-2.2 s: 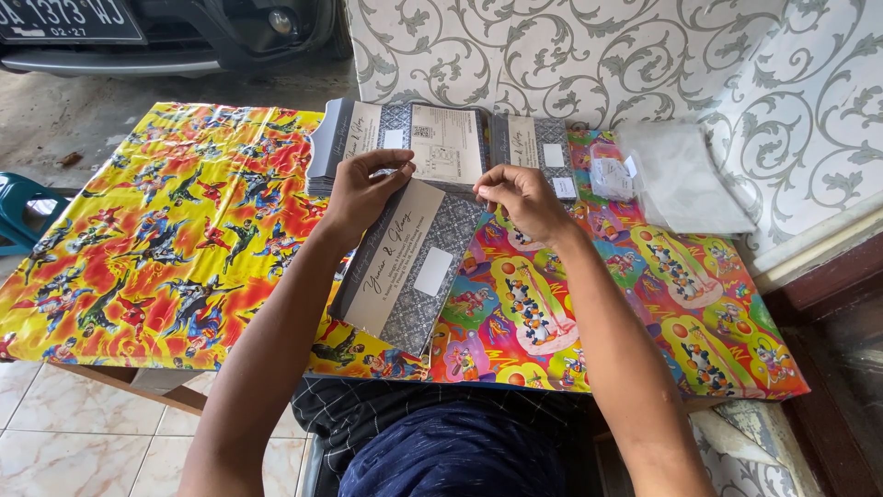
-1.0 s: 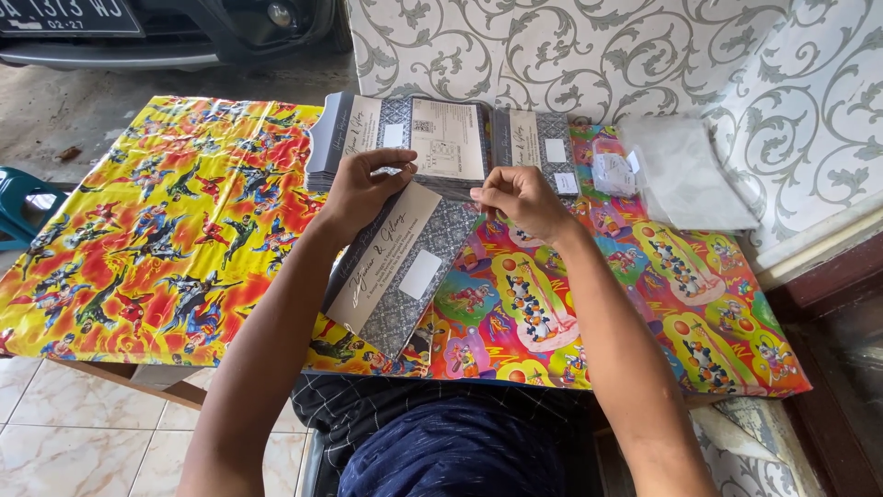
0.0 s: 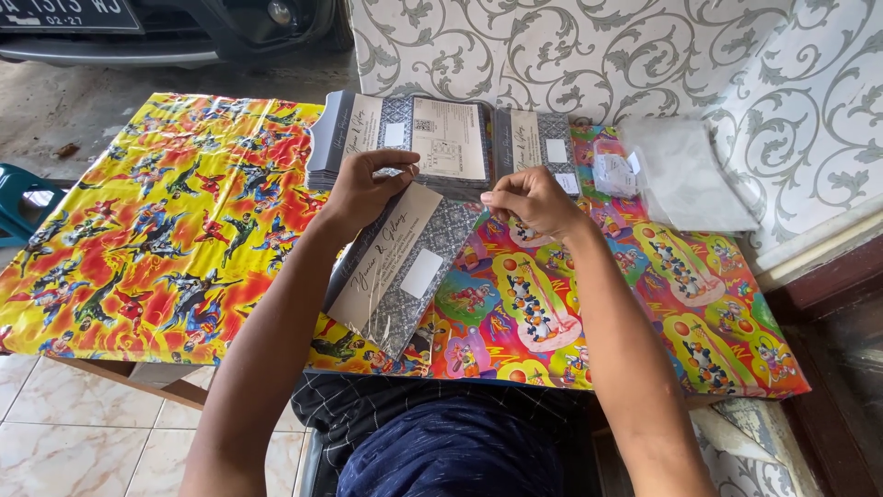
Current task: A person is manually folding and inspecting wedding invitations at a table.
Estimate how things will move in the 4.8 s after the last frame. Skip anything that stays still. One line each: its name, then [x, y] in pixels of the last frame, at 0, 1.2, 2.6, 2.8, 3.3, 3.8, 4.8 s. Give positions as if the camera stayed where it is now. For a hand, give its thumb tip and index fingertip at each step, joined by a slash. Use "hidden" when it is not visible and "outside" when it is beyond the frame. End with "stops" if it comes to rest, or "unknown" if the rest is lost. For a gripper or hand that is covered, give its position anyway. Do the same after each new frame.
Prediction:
small white paper label: hidden [608, 166] [443, 208] [450, 195] [446, 186] [456, 181] [458, 187]
left hand: [412, 180]/[419, 157] [414, 188]/[417, 156] [416, 178]/[403, 163] [423, 188]/[425, 183] [424, 196]/[430, 185] [427, 202]/[439, 176] [434, 203]/[440, 198]
right hand: [484, 201]/[487, 216] [617, 169]/[622, 171] [458, 197]/[440, 193] [467, 201]/[448, 184] [454, 187]/[452, 183] [460, 180]/[456, 176] [464, 181]/[465, 175]

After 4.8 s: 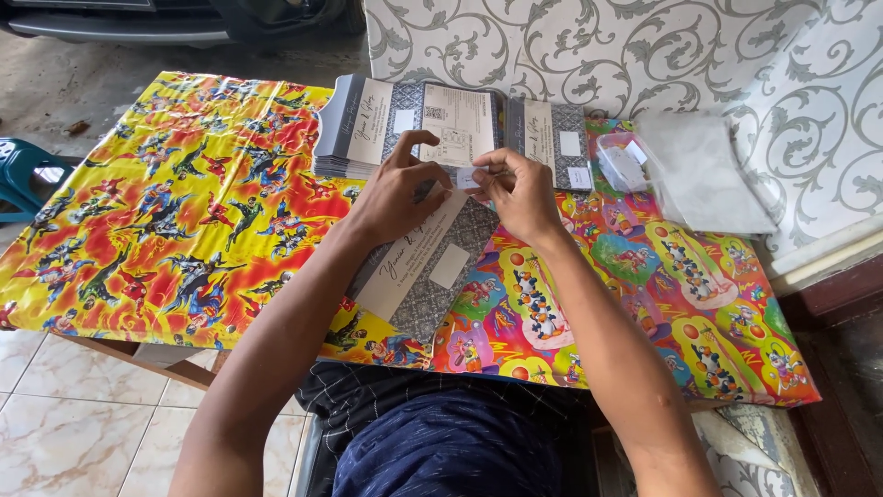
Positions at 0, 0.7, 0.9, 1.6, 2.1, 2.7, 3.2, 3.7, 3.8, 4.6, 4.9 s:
grey and cream invitation in clear sleeve: [422, 261] [421, 259] [420, 261] [426, 256] [467, 264] stops
small white paper label: [468, 178] [460, 196] [458, 204] [457, 237] [487, 241] stops
left hand: [443, 194]/[449, 189] [442, 191]/[448, 187] [441, 190]/[447, 186] [437, 182]/[442, 166] [433, 194]/[432, 157] [432, 205]/[444, 184] [429, 198]/[444, 188] [429, 200]/[439, 189] [428, 201]/[438, 193] [426, 197]/[428, 198] [428, 195]/[425, 197]
right hand: [474, 172]/[475, 166] [471, 175]/[460, 178] [471, 181]/[458, 188] [491, 195]/[491, 172] [496, 187]/[494, 177] [492, 198]/[496, 192] [487, 194]/[494, 193] stops

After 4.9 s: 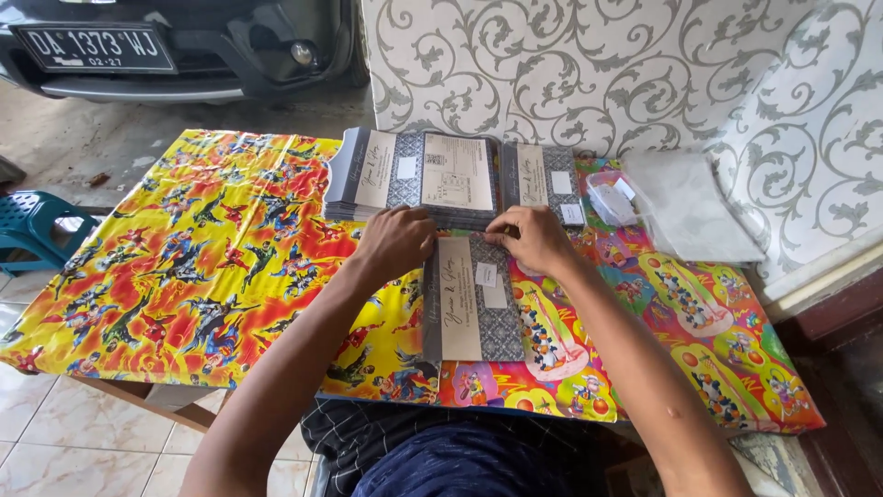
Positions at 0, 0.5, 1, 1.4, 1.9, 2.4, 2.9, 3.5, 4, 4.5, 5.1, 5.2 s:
left hand: [430, 236]/[427, 238] [429, 230]/[434, 233] [432, 241]/[435, 229] [433, 239]/[438, 233] [433, 238]/[431, 238] [426, 250]/[431, 240] [423, 249]/[431, 243] [421, 256]/[433, 246] [415, 262]/[429, 250] [414, 253]/[426, 254] [408, 246]/[426, 249] [408, 245]/[426, 249]
right hand: [482, 234]/[489, 233] [491, 233]/[491, 229] [498, 234]/[497, 227] [498, 236]/[495, 232] [498, 237]/[495, 239] [517, 234]/[501, 241] [512, 235]/[500, 246] [507, 247]/[503, 254] [508, 240]/[504, 234] [426, 234]/[433, 236] stops

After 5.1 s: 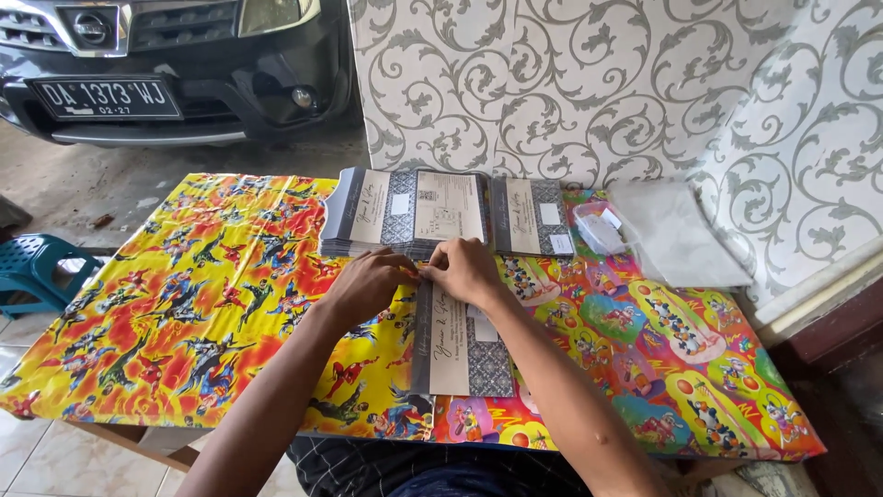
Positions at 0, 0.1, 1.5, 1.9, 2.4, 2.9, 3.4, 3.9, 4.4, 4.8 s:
right hand: [423, 270]/[428, 270] [425, 270]/[430, 270] [448, 273]/[470, 273] [472, 276]/[490, 274] [496, 270]/[517, 270] [418, 268]/[448, 280] [423, 271]/[446, 285] [426, 272]/[445, 286] [441, 276]/[454, 288] [439, 276]/[461, 287]

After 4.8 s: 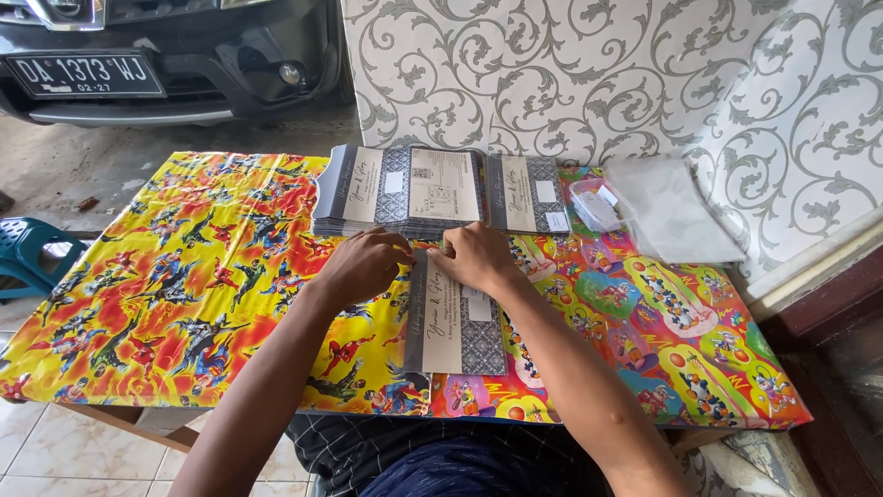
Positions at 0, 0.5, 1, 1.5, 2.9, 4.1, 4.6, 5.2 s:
grey and cream invitation in clear sleeve: [455, 309] [454, 310] [454, 311] [456, 310] [446, 226] [438, 172] [444, 192] [457, 193]
small white paper label: [470, 293] [473, 288] [473, 287] [474, 288] [461, 255] [484, 214] [464, 236] [467, 248]
left hand: [398, 263]/[415, 263] [398, 264]/[415, 263] [397, 265]/[415, 263] [398, 264]/[414, 262] [417, 235]/[378, 180] [425, 241]/[423, 220] [407, 229]/[403, 205] [411, 238]/[405, 207]
right hand: [434, 254]/[455, 265] [451, 254]/[469, 259] [471, 259]/[494, 254] [491, 258]/[513, 249] [495, 193]/[493, 188] [485, 182]/[478, 179] [473, 216]/[469, 207] [481, 235]/[474, 218]

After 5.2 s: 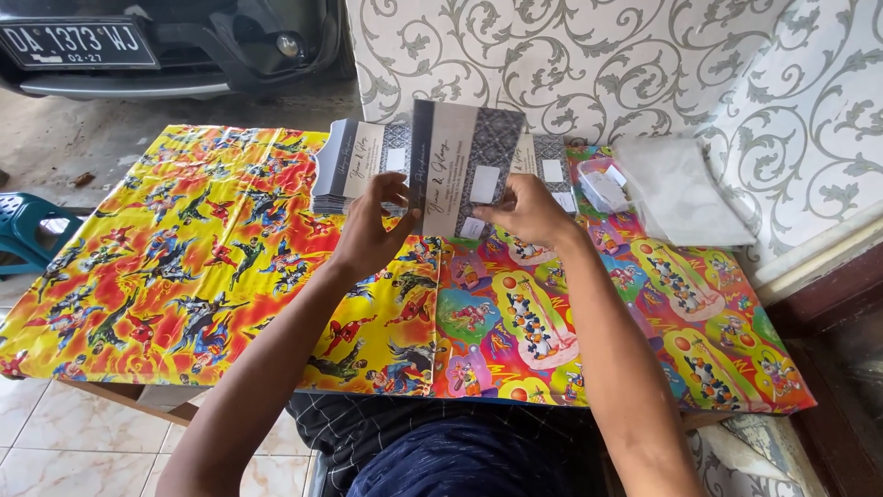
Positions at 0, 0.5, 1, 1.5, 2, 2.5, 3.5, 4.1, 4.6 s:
grey and cream invitation in clear sleeve: [462, 170] [471, 157] [451, 164] [456, 194] [467, 171] [461, 190] [467, 191] [445, 147] [467, 144]
small white paper label: [472, 228] [467, 214] [407, 211] [402, 218] [407, 191] [411, 210] [414, 214] [426, 212] [470, 212]
left hand: [413, 216]/[407, 184] [417, 219]/[412, 187] [385, 188]/[376, 155] [387, 187]/[378, 154] [387, 188]/[382, 159] [392, 194]/[387, 165] [398, 201]/[394, 177] [406, 208]/[409, 177] [396, 197]/[389, 175]
right hand: [486, 214]/[479, 196] [477, 197]/[472, 183] [504, 174]/[510, 159] [490, 196]/[485, 177] [500, 187]/[500, 168] [500, 199]/[496, 180] [501, 209]/[501, 185] [491, 176]/[502, 162] [504, 154]/[505, 167]

